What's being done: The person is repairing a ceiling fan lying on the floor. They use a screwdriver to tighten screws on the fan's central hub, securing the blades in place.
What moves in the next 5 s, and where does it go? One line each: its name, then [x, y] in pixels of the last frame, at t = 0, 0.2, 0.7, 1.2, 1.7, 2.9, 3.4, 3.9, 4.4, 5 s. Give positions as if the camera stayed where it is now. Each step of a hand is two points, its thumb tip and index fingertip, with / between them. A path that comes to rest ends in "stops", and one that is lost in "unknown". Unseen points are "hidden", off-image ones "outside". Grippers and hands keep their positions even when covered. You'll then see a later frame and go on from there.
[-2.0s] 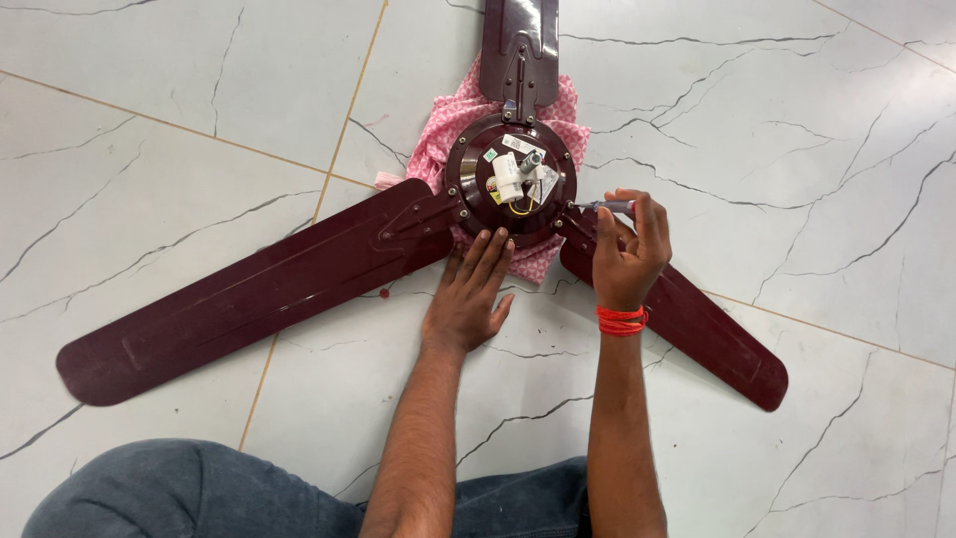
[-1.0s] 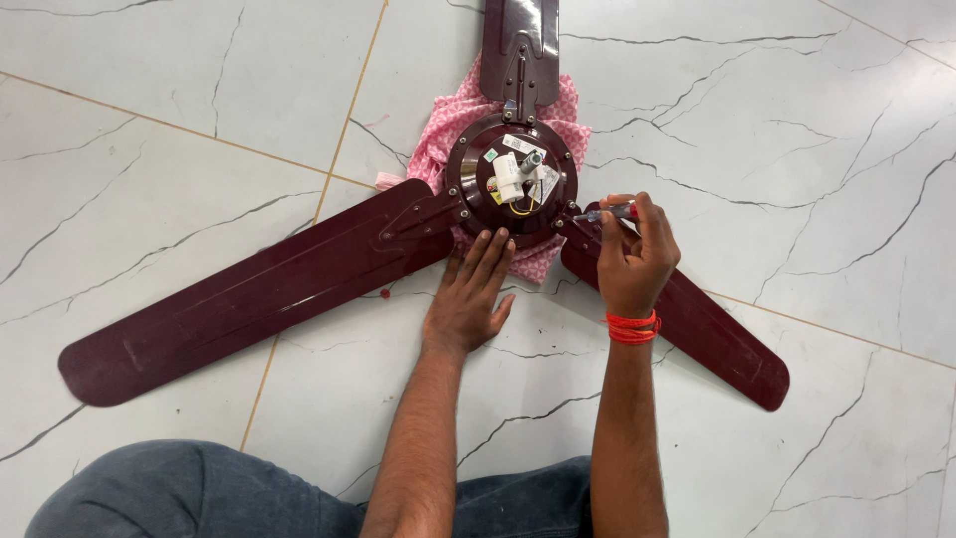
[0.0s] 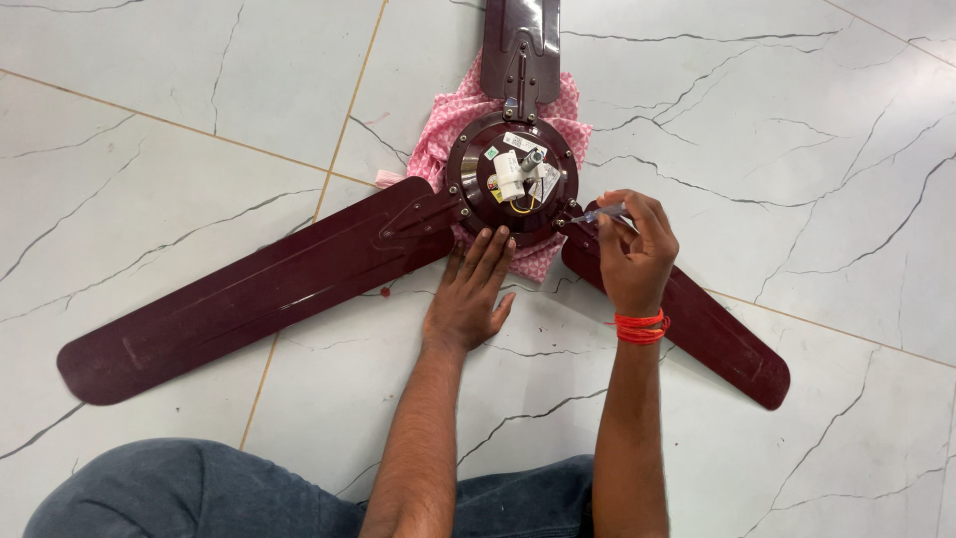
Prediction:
clear-handled screwdriver with red cap: [600, 214] [601, 214] [625, 215] hidden hidden [849, 362] [617, 234] [613, 233] [614, 228] [608, 227]
right hand: [599, 214]/[613, 192] [601, 211]/[620, 185] [619, 212]/[660, 191] [754, 299]/[816, 295] [607, 303]/[655, 282] [696, 301]/[748, 271] [620, 231]/[651, 218] [609, 230]/[638, 217] [612, 231]/[644, 200] [604, 227]/[628, 202]

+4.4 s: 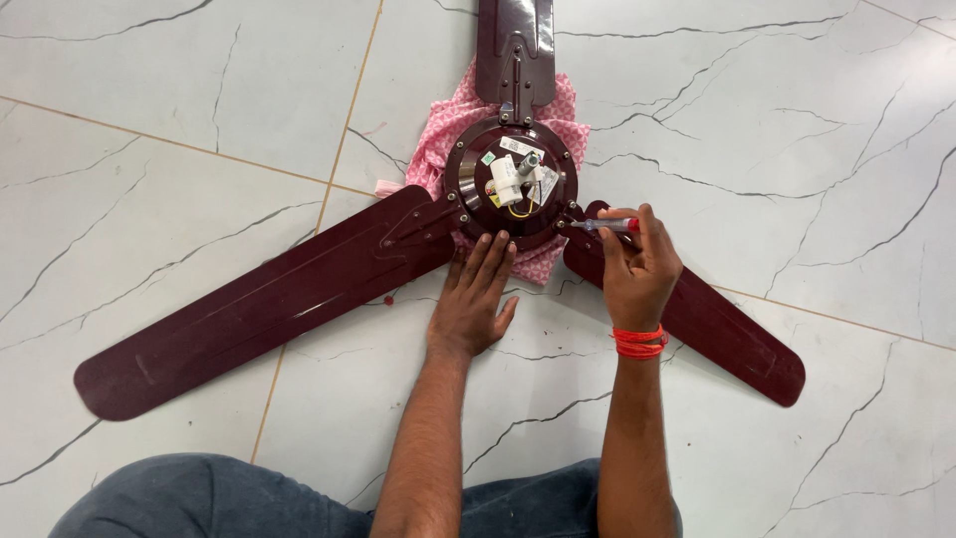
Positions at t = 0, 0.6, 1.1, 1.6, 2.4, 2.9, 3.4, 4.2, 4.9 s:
right hand: [604, 227]/[635, 195] [595, 223]/[617, 197] [604, 226]/[616, 199] [604, 223]/[621, 199] [587, 223]/[602, 199] [597, 221]/[610, 199] [591, 220]/[613, 203] [593, 219]/[618, 202] [591, 224]/[641, 192]

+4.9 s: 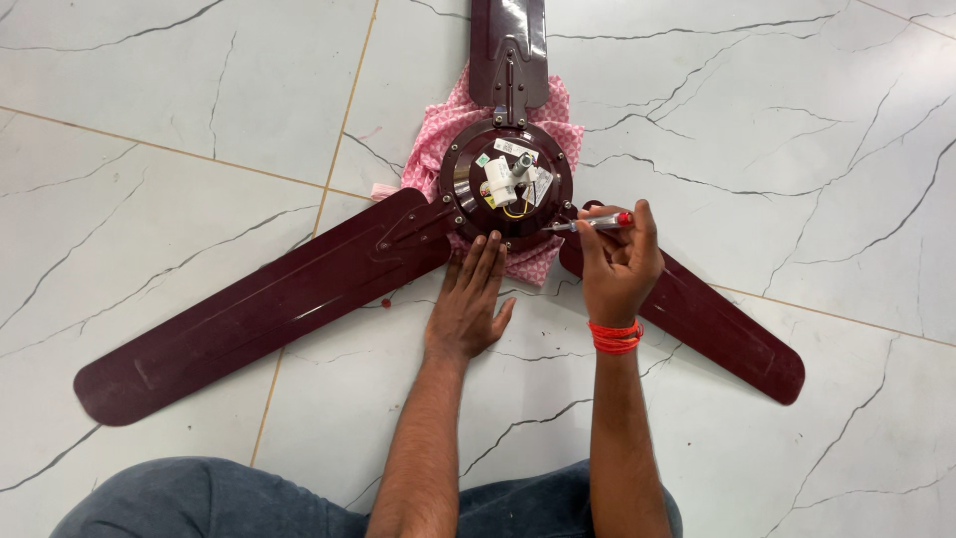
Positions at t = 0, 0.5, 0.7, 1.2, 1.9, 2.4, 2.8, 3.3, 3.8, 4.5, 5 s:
clear-handled screwdriver with red cap: [593, 223] [547, 232] [545, 232] [542, 233] [536, 233] [527, 236] [544, 238] [540, 244] [526, 248] [535, 247] [537, 250]
right hand: [583, 223]/[632, 190] [537, 231]/[562, 202] [535, 231]/[559, 204] [530, 231]/[554, 211] [520, 232]/[546, 215] [521, 238]/[529, 208] [537, 234]/[544, 219] [541, 250]/[566, 262] [532, 249]/[553, 267] [537, 250]/[556, 267] [539, 253]/[557, 270]

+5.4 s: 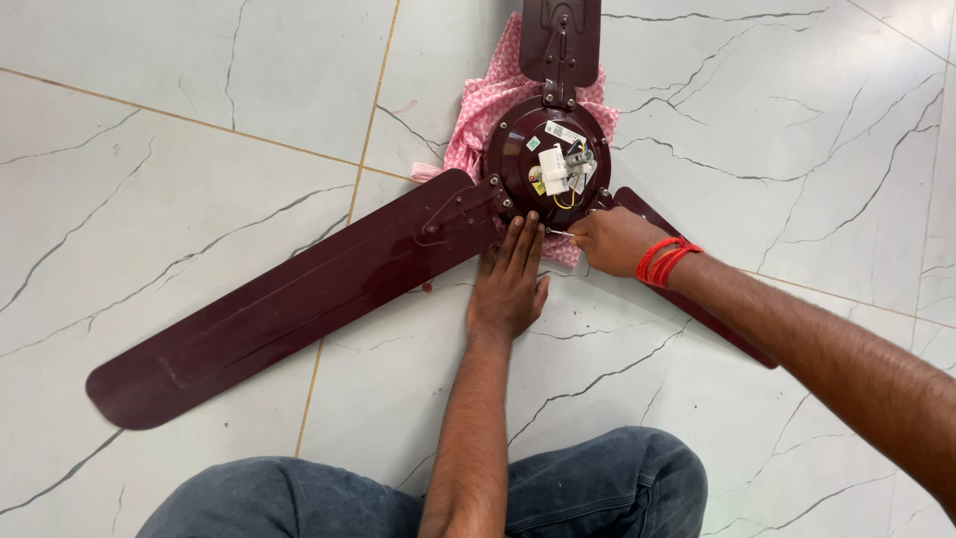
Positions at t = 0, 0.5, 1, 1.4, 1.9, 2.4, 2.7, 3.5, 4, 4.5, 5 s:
clear-handled screwdriver with red cap: [572, 235] [574, 234] [674, 211] [652, 224] [640, 224] [640, 223] [636, 219] [640, 213] [642, 211] [639, 213] [644, 206]
right hand: [578, 241]/[585, 254] [579, 239]/[579, 241] [675, 214]/[677, 197] [654, 226]/[679, 208] [640, 222]/[655, 214] [637, 220]/[655, 212] [636, 224]/[659, 203] [639, 216]/[659, 200] [639, 213]/[659, 196] [628, 211]/[652, 200] [634, 207]/[658, 189]

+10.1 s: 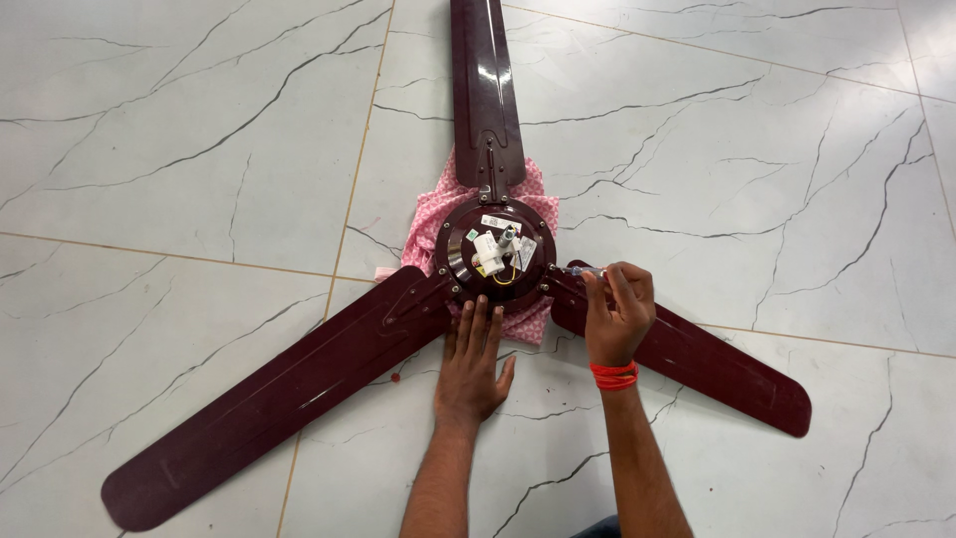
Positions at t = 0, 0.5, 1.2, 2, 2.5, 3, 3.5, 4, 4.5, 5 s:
right hand: [585, 274]/[602, 259] [587, 274]/[602, 252] [592, 263]/[609, 239] [593, 265]/[616, 241] [595, 266]/[618, 239] [591, 269]/[610, 237] [589, 273]/[607, 243] [597, 271]/[614, 241] [597, 270]/[615, 239] [581, 274]/[590, 255]

